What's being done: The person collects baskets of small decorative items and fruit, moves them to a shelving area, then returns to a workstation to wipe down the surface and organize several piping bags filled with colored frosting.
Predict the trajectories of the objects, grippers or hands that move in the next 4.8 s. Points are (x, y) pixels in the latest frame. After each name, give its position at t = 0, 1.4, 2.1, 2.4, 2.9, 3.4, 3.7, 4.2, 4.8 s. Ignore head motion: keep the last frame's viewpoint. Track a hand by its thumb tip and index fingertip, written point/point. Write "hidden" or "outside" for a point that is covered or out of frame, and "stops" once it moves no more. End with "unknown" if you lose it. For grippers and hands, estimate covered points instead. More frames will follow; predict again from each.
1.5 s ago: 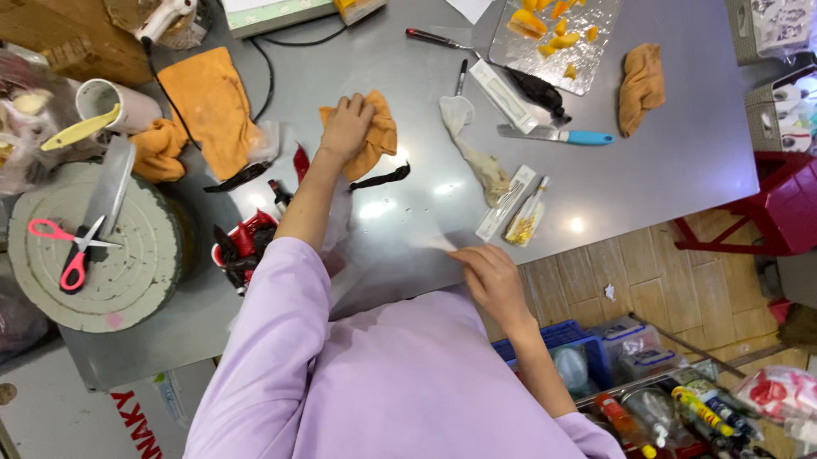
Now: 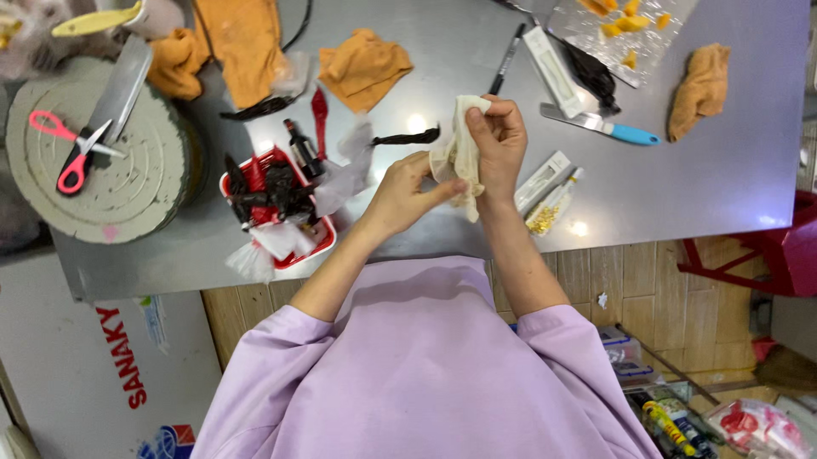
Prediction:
small orange cloth: (363, 69) (363, 69) (363, 69) (363, 69) (373, 80) (463, 39) (434, 134) (362, 194) (300, 326)
brownish orange rag: (698, 89) (698, 89) (698, 89) (698, 89) (698, 89) (698, 89) (698, 89) (723, 107) (444, 137)
thin black piping bag: (406, 136) (406, 136) (418, 114) (368, 104) (328, 108) stops
red basket of piping bags: (277, 208) (224, 197) (259, 203) (308, 225) (297, 205) (263, 215) stops
left hand: (457, 183)/(456, 153) outside (189, 193)/(177, 168) (298, 176)/(291, 154) (362, 219)/(376, 198) (419, 227)/(408, 178) (421, 130)/(436, 115) (366, 214)/(353, 187) (310, 339)/(280, 309)
right hand: (470, 113)/(477, 113) (262, 200)/(255, 177) (421, 130)/(421, 121) (360, 122)/(360, 98) (397, 105)/(391, 72) (468, 31)/(467, 32) (554, 98)/(563, 66) (739, 103)/(754, 99) (423, 161)/(446, 129)

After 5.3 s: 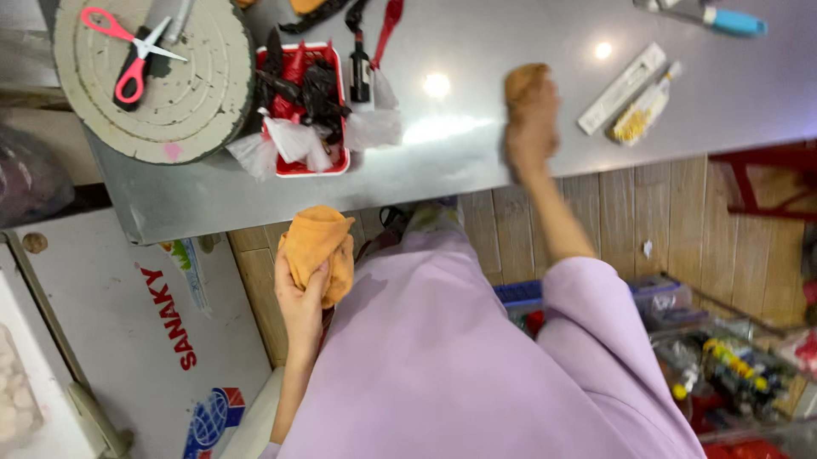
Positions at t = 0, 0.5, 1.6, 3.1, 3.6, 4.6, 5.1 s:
small orange cloth: (319, 250) (381, 226) (491, 9) (632, 26) stops
brownish orange rag: (529, 96) (566, 133) (496, 86) outside stops
long white packet: (622, 88) (622, 88) (622, 88) (785, 56) (708, 154) (586, 405) (594, 444)
long white packet: outside outside outside (725, 27) (760, 169) (600, 417) (607, 455)
left hand: (323, 266)/(298, 237) (378, 245)/(356, 211) (472, 50)/(428, 19) (713, 26)/outside (789, 147)/(791, 148) (677, 442)/outside (674, 428)/outside
right hand: (506, 134)/(502, 114) (556, 149)/(587, 127) (487, 112)/(469, 85) outside (780, 230)/outside (588, 448)/(586, 450) outside

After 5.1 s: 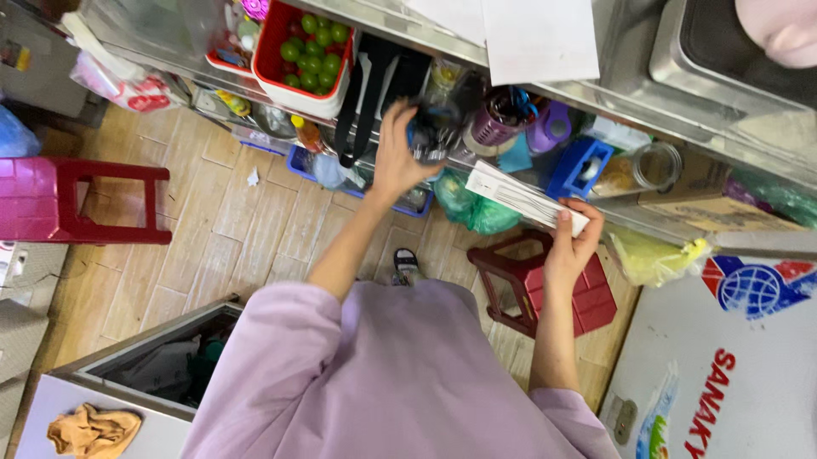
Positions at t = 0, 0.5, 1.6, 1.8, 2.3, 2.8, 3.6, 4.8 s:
long white packet: (526, 199) (453, 125) hidden hidden hidden hidden hidden hidden
long white packet: (526, 199) (450, 125) hidden hidden hidden hidden hidden hidden
clear utensil jar: (433, 134) (414, 134) (423, 65) (435, 58) (424, 81) (424, 81) hidden hidden
left hand: (442, 158)/(414, 102) (434, 166)/(405, 112) (442, 87)/(406, 21) (453, 85)/(423, 8) (352, 261)/(314, 244) (351, 392)/(326, 398) outside outside
right hand: (567, 210)/(574, 203) (482, 158)/(489, 151) (432, 223)/(412, 205) (442, 234)/(426, 216) (432, 223)/(425, 210) (372, 337)/(365, 333) outside (228, 446)/(220, 451)

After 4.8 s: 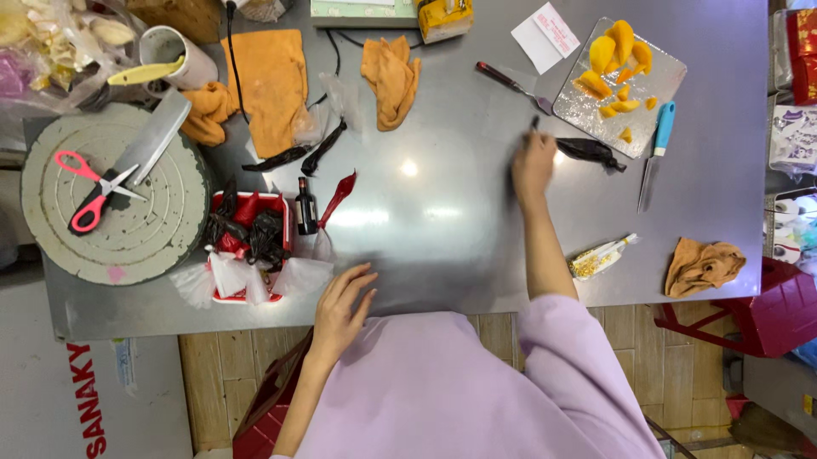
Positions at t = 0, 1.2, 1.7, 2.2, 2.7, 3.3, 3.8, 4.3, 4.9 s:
large orange cloth: (271, 87) (271, 87) (271, 87) (257, 96) (211, 97) (424, 256) (435, 284) (433, 299) (486, 392)
black marker pen: (534, 129) (546, 176) stops
offset spatula with dark red handle: (513, 85) (554, 157) (545, 157) stops
translucent plastic scraper: (511, 79) (511, 79) (425, 171) (424, 233) (392, 273) (467, 335) (493, 417) (512, 451) outside
left hand: (371, 292)/(372, 275) (390, 297)/(389, 280) (280, 137)/(277, 121) (245, 93)/(245, 87) (147, 111)/(173, 82) (448, 244)/(447, 223) (468, 285)/(464, 269) (452, 297)/(452, 277) (510, 419)/(515, 392)
right hand: (524, 145)/(528, 134) (511, 129)/(540, 119) (450, 152)/(448, 158) (462, 218)/(452, 219) (443, 210)/(432, 199) (465, 279)/(465, 280) (491, 309)/(486, 315) (499, 333)/(490, 330) (576, 413)/(559, 399)

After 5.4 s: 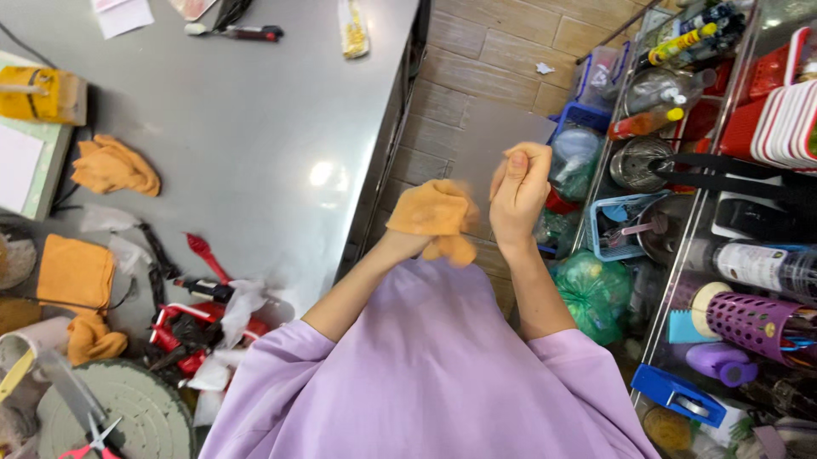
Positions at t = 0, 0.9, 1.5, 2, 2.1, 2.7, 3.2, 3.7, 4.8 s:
large orange cloth: (434, 217) (510, 166) (524, 133) (553, 169) (573, 137) (619, 125) (504, 152) (519, 108) (215, 258)
translucent plastic scraper: (498, 147) (584, 199) (573, 165) (599, 150) (605, 146) (638, 127) (768, 182) hidden hidden
left hand: (462, 214)/(460, 208) (519, 192)/(526, 176) (520, 160)/(531, 155) (534, 208)/(554, 186) (553, 178)/(570, 156) (609, 116)/(618, 116) (493, 147)/(505, 143) (522, 148)/(519, 115) (183, 279)/(185, 269)
right hand: (517, 155)/(510, 159) (599, 181)/(600, 185) (608, 146)/(608, 151) (651, 157)/(678, 131) (620, 154)/(639, 128) (635, 130)/(618, 152) (792, 181)/(780, 182) outside (215, 220)/(202, 261)

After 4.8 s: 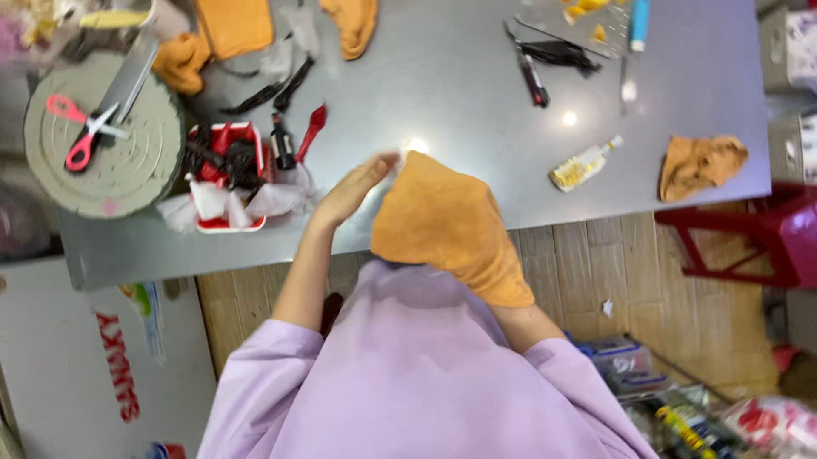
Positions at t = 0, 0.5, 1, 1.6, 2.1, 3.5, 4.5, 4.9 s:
large orange cloth: (447, 226) (381, 184) (365, 148) (365, 187) (400, 223) (496, 188) (303, 187) (370, 17)
left hand: (386, 172)/(386, 156) (323, 180)/(325, 171) (300, 192)/(292, 178) (307, 198)/(347, 177) (412, 210)/(435, 192) (395, 185)/(483, 177) (320, 223)/(331, 172) (226, 214)/(238, 194)
right hand: (474, 196)/(422, 193) (461, 182)/(449, 181) (451, 159)/(443, 143) (468, 134)/(417, 129) (431, 193)/(409, 126) (513, 180)/(478, 159) (380, 173)/(358, 154) (409, 16)/(417, 9)

